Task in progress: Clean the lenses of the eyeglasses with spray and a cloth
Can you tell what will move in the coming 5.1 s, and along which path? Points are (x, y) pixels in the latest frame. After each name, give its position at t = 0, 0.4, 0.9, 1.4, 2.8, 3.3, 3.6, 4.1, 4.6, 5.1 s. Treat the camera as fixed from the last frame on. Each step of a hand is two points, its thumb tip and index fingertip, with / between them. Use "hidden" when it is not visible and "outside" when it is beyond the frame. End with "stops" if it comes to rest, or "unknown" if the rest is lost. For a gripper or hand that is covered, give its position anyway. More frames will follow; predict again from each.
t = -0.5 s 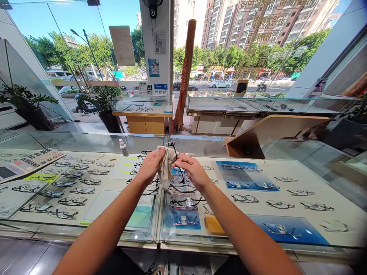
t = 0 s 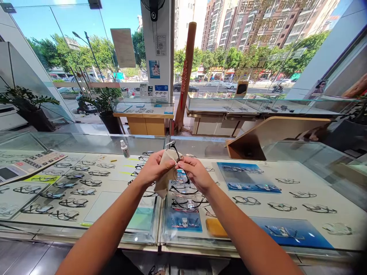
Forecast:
black half-rim eyeglasses: (178, 162) (177, 163) (177, 165) (176, 169) (176, 168) (175, 169) (186, 157) (185, 166) (181, 113) (176, 109)
beige cleaning cloth: (165, 173) (165, 173) (167, 172) (167, 169) (166, 180) (166, 182) (155, 168) (157, 167) (144, 123) (137, 120)
left hand: (177, 161)/(176, 158) (177, 160)/(177, 160) (169, 153)/(176, 160) (175, 157)/(169, 164) (169, 153)/(172, 163) (169, 152)/(169, 164) (155, 144)/(158, 144) (178, 169)/(174, 146) (171, 124)/(148, 96) (168, 116)/(144, 99)
right hand: (177, 162)/(176, 168) (175, 166)/(173, 173) (175, 166)/(175, 174) (173, 169)/(173, 178) (174, 170)/(174, 179) (173, 170)/(173, 179) (187, 157)/(186, 167) (184, 163)/(188, 174) (256, 83)/(238, 113) (197, 124)/(215, 95)

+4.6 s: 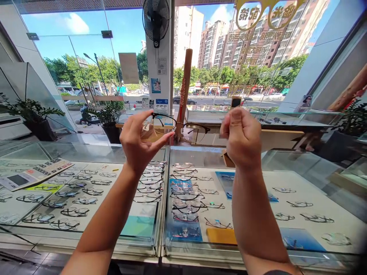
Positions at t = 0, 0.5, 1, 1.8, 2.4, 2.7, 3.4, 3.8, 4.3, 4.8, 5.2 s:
left hand: (172, 136)/(154, 115) (170, 130)/(151, 117) (173, 133)/(157, 119) (166, 132)/(156, 115) (169, 131)/(157, 118) (170, 131)/(158, 119) stops
right hand: (231, 109)/(223, 128) (192, 137)/(205, 115) (196, 133)/(204, 115) (197, 133)/(200, 117) (197, 134)/(201, 118) (199, 134)/(202, 117) (199, 134)/(200, 117) (198, 133)/(201, 115) stops

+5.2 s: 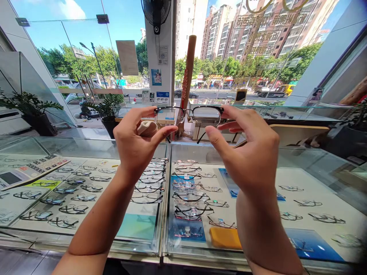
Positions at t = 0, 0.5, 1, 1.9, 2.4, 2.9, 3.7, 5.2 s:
black half-rim eyeglasses: (189, 114) (189, 114) (189, 114) (188, 115) (185, 115) (185, 114) (185, 110) (181, 112)
left hand: (177, 128)/(161, 111) (177, 128)/(162, 111) (178, 128)/(161, 111) (178, 128)/(161, 111) (177, 127)/(161, 109) (176, 126)/(160, 107) (172, 123)/(154, 100) (172, 126)/(151, 97)
right hand: (209, 128)/(215, 107) (209, 127)/(216, 107) (209, 128)/(215, 106) (208, 128)/(213, 108) (203, 129)/(207, 112) (203, 128)/(208, 110) (203, 125)/(216, 107) (195, 129)/(212, 108)

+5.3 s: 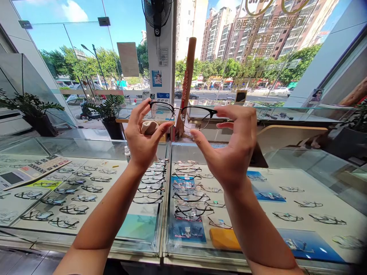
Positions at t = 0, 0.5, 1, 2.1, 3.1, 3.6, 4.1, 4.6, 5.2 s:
black half-rim eyeglasses: (180, 115) (180, 114) (179, 113) (181, 117) (186, 117) (183, 120) (186, 123) (189, 134) (156, 151)
beige cleaning cloth: (150, 128) (149, 128) (148, 129) (150, 133) (152, 133) (154, 146) (152, 141) (157, 140) (146, 210)
left hand: (172, 127)/(151, 100) (172, 127)/(152, 99) (171, 125)/(151, 100) (174, 130)/(149, 103) (178, 130)/(155, 105) (176, 129)/(152, 109) (179, 138)/(158, 109) (183, 144)/(172, 111) (162, 156)/(160, 159)
right hand: (194, 130)/(210, 111) (194, 131)/(210, 110) (199, 129)/(210, 107) (219, 116)/(215, 114) (223, 114)/(218, 112) (216, 116)/(212, 115) (210, 119)/(204, 120) (190, 134)/(191, 138) (163, 160)/(156, 155)

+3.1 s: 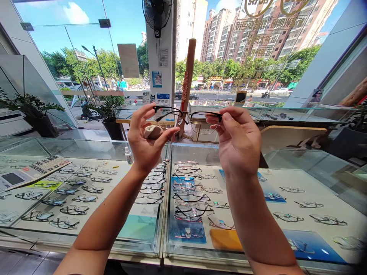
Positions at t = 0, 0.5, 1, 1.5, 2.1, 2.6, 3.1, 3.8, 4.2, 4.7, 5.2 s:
black half-rim eyeglasses: (187, 118) (184, 120) (187, 124) (190, 134) (157, 151) (140, 186) (145, 209) (145, 208) (145, 206) (142, 209) (135, 214)
beige cleaning cloth: (153, 134) (155, 146) (153, 141) (158, 141) (147, 210) (126, 181) hidden hidden hidden (111, 207) (119, 185)
thin dark-framed eyeglasses with white tag: hidden hidden hidden hidden hidden hidden (155, 163) (155, 163) (155, 163) (155, 163) (145, 167)
left hand: (179, 130)/(155, 106) (177, 129)/(153, 110) (179, 138)/(159, 110) (183, 145)/(172, 111) (163, 156)/(161, 160) (143, 186)/(138, 189) (138, 209)/(136, 211) (141, 204)/(140, 205) (143, 193)/(143, 194) (140, 186)/(141, 188) (138, 168)/(137, 169)
right hand: (223, 114)/(218, 113) (217, 116)/(213, 115) (211, 120)/(204, 121) (191, 134)/(191, 138) (164, 160)/(157, 155) (184, 167)/(199, 176) (188, 167)/(202, 176) (186, 169)/(200, 177) (185, 169)/(199, 177) (184, 170)/(197, 178) (141, 221)/(142, 225)

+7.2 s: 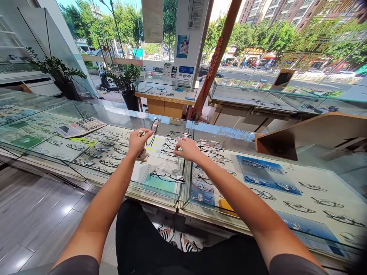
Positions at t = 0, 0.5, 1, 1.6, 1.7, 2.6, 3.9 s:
beige cleaning cloth: (142, 150) (167, 132) (189, 119) (189, 120) (190, 120) (192, 120) (193, 118)
thin dark-framed eyeglasses with white tag: (153, 133) (189, 110) (219, 103) (220, 105) (218, 105) (219, 104) (213, 98)
left hand: (153, 132)/(151, 134) (188, 109)/(185, 114) (216, 106)/(213, 110) (221, 107)/(213, 111) (219, 105)/(211, 110) (222, 106)/(212, 112) (214, 103)/(208, 108)
right hand: (173, 152)/(176, 153) (193, 121)/(193, 126) (220, 113)/(220, 117) (229, 106)/(227, 111) (235, 103)/(231, 109) (232, 102)/(256, 81) (222, 125)/(215, 112)

